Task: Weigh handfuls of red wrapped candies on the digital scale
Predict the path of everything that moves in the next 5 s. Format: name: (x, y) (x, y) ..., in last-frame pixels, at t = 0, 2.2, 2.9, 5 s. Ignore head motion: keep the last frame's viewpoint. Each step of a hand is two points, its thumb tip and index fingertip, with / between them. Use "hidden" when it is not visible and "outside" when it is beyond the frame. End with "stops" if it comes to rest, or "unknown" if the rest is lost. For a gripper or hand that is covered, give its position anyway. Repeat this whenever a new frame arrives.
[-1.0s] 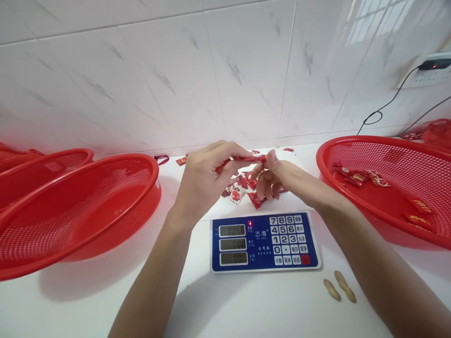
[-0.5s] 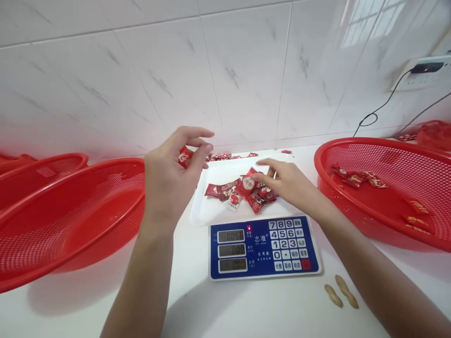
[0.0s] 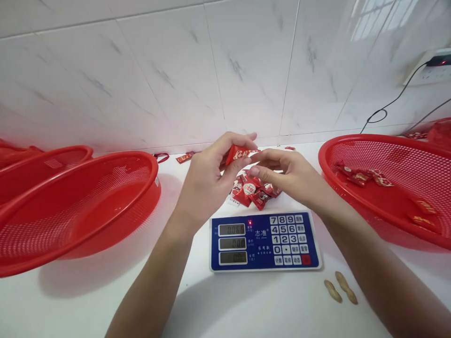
handful of red wrapped candies: (252, 191) (240, 151) (46, 153) (96, 213)
left hand: (246, 155)/(254, 147) (255, 141)/(261, 134) (80, 138)/(71, 128) unknown
right hand: (245, 169)/(244, 168) (325, 141)/(324, 139) (240, 195)/(234, 194) (360, 165)/(367, 157)

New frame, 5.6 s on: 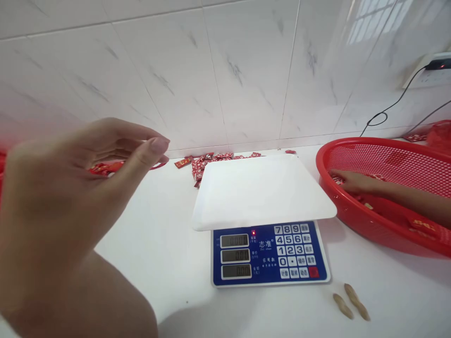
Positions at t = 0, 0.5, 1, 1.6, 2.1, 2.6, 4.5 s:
red candy with round white logo: hidden (350, 134) (269, 187) stops
small red candy with gold edges: hidden hidden (220, 168) (236, 168) (252, 195) stops
square red and white candy packet: hidden hidden hidden (291, 181) (287, 165) (252, 172) (252, 182)
right hand: (330, 178)/(323, 186) (324, 132)/(324, 123) (274, 168)/(274, 158) (281, 193)/(281, 185) (267, 171)/(269, 160) (256, 192)/(244, 158) (353, 158)/(345, 150)

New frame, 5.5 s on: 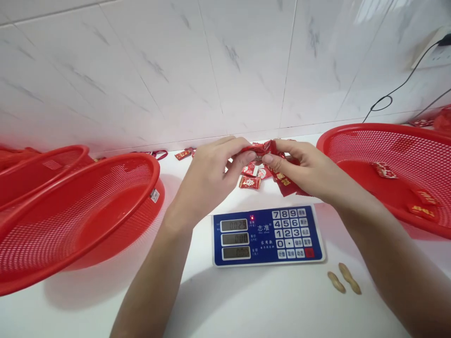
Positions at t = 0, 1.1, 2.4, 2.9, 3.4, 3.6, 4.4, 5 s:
small red wrapped candy: (258, 149) (231, 167) (222, 182) stops
red candy with gold label: hidden (279, 149) (251, 157) (255, 157) (246, 153) (225, 146) hidden hidden
dark red foil candy: (288, 183) (304, 174) (305, 184) (303, 186) (299, 183) (300, 164) (262, 151) (261, 152)
left hand: (250, 152)/(252, 163) (226, 163)/(228, 173) (248, 158)/(243, 156) (232, 162)/(242, 171) (243, 154)/(240, 150) (226, 150)/(225, 147) (255, 157)/(264, 152) (252, 157)/(259, 158)
right hand: (254, 159)/(254, 165) (268, 145)/(272, 142) (257, 148)/(268, 161) (256, 157)/(259, 149) (257, 155)/(261, 140) (277, 126)/(277, 129) (265, 140)/(261, 146) (259, 155)/(270, 161)

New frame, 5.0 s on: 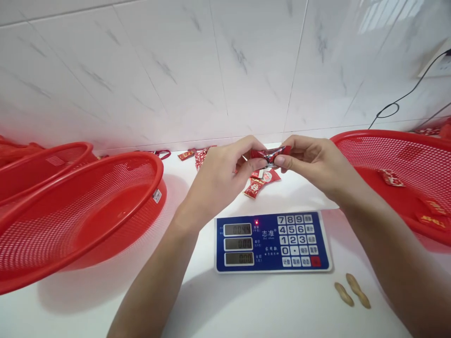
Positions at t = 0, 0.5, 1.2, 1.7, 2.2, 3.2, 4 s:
dark red foil candy: (271, 155) (268, 151) (268, 156) (232, 141) (238, 184) stops
shiny red and gold candy: hidden hidden hidden hidden (389, 168) (269, 173) (264, 169)
left hand: (260, 160)/(267, 161) (254, 154)/(261, 153) (266, 165)/(262, 162) (230, 149)/(224, 146) (237, 157)/(234, 153) (269, 172)/(262, 178) (255, 173)/(267, 163)
right hand: (269, 157)/(278, 165) (279, 137)/(275, 163) (268, 145)/(276, 162) unknown

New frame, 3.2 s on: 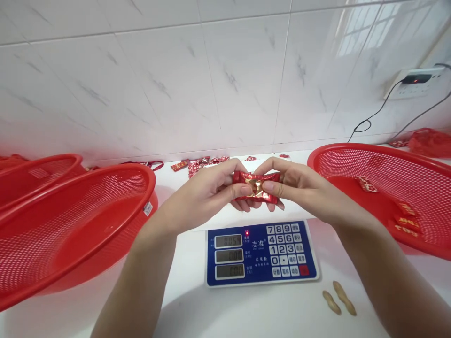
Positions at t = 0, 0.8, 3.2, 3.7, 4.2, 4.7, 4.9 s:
shiny red and gold candy: (256, 186) (252, 183) (242, 191) stops
flat maroon candy packet: hidden hidden hidden (351, 137) (275, 165) (252, 171) (244, 171)
orange-red candy with gold lettering: hidden hidden hidden hidden hidden (268, 189) (258, 190)
left hand: (255, 186)/(248, 192) (243, 187)/(254, 178) (209, 161)/(211, 167) (219, 162)/(219, 166) (245, 172)/(245, 167) (242, 176)/(244, 178) (235, 172)/(236, 173)
right hand: (254, 189)/(256, 186) (259, 178)/(257, 176) (377, 220)/(375, 221) (345, 136)/(351, 136) (281, 161)/(296, 166) (255, 170)/(262, 175) (250, 172)/(252, 172)

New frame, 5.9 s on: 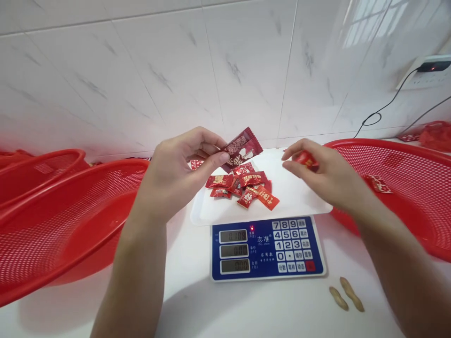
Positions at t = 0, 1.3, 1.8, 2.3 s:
left hand: (229, 156)/(229, 153) (213, 171)/(214, 164) (198, 176)/(194, 166) (212, 172)/(213, 164)

